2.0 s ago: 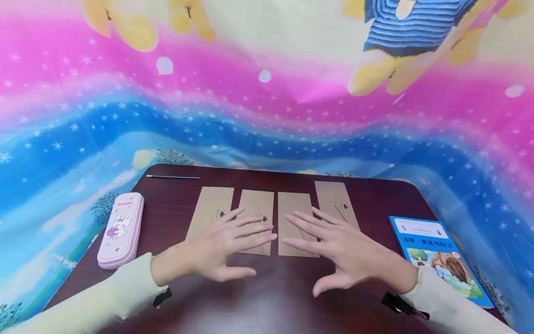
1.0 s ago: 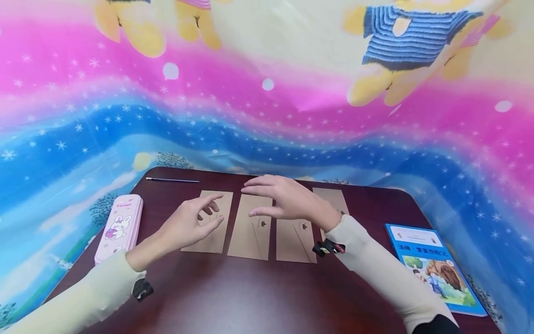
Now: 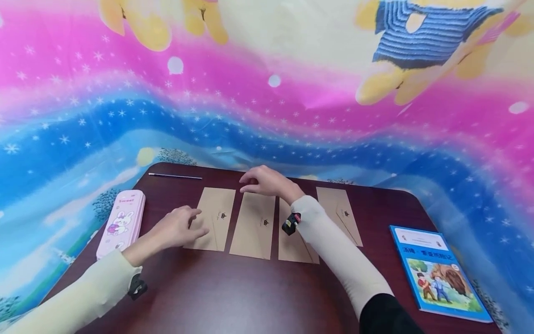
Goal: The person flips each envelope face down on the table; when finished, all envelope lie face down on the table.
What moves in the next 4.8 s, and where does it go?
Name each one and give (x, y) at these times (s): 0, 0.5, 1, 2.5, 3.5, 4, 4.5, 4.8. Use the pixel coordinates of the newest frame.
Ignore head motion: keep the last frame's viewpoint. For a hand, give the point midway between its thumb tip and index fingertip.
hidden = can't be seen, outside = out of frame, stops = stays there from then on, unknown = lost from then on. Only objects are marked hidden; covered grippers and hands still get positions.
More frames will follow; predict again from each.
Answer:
brown paper envelope: (212, 219) (212, 219) (212, 219) (216, 218) (218, 210) (219, 206) stops
left hand: (207, 222) (198, 245) (193, 248) (195, 248) (208, 240) (209, 238) (212, 237) (212, 235)
right hand: (243, 188) (240, 189) (234, 193) (235, 191) (232, 178) (231, 174) stops

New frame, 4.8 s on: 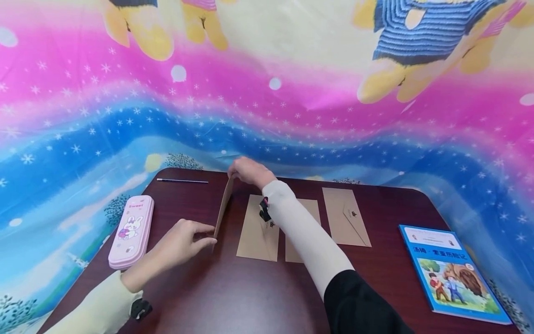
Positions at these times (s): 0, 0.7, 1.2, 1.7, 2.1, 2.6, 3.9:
left hand: (218, 237) (215, 230) (214, 230) (212, 229) (211, 230) (211, 230) (207, 233)
right hand: (231, 178) (230, 179) (228, 178) (229, 178) (230, 186) (232, 193) (236, 178)

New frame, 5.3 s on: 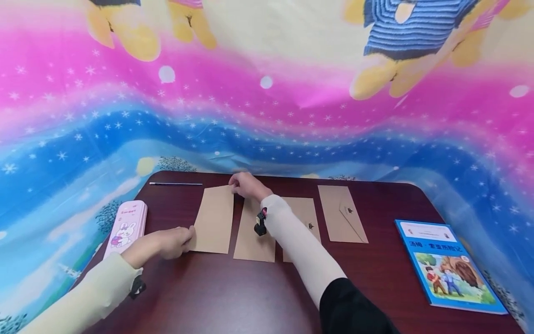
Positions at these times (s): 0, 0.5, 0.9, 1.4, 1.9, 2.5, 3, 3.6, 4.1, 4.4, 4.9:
right hand: (232, 188) (233, 196) (234, 196) (256, 185) (274, 189) (279, 199) (276, 204) (273, 204) (275, 196) (275, 199) (274, 195)

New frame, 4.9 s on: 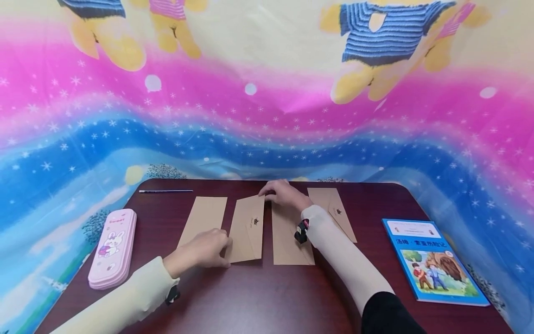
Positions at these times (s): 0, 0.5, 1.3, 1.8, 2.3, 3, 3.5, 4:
left hand: (228, 262) (236, 254) (241, 249) (243, 239) (247, 239) (248, 240) (245, 241) (240, 242)
right hand: (263, 198) (263, 193) (255, 186) (254, 190) (253, 193) (252, 201) stops

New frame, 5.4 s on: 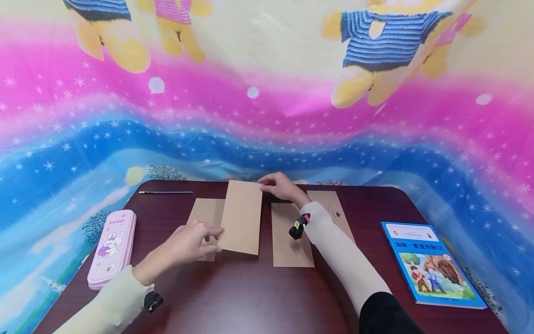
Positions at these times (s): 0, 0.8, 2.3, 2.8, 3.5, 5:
brown paper envelope: (242, 217) (243, 230) stops
left hand: (222, 245) (221, 261) (278, 251) (282, 261) (279, 263) (277, 262)
right hand: (261, 185) (259, 199) (299, 196) (304, 203) (302, 207) (304, 201)

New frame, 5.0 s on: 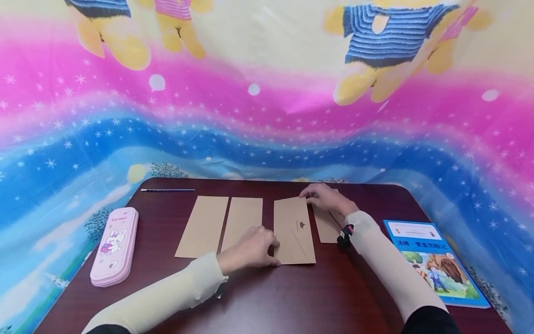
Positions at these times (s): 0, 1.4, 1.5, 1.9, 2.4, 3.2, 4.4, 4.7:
brown paper envelope: (294, 230) (287, 223) (286, 222) (283, 222) (281, 224) (284, 223) (282, 222) (282, 218)
left hand: (278, 261) (296, 241) (296, 243) (296, 244) (292, 243) (293, 243) (289, 245) (283, 241)
right hand: (306, 199) (294, 188) (293, 188) (292, 187) (289, 189) (288, 199) (287, 205) (291, 198)

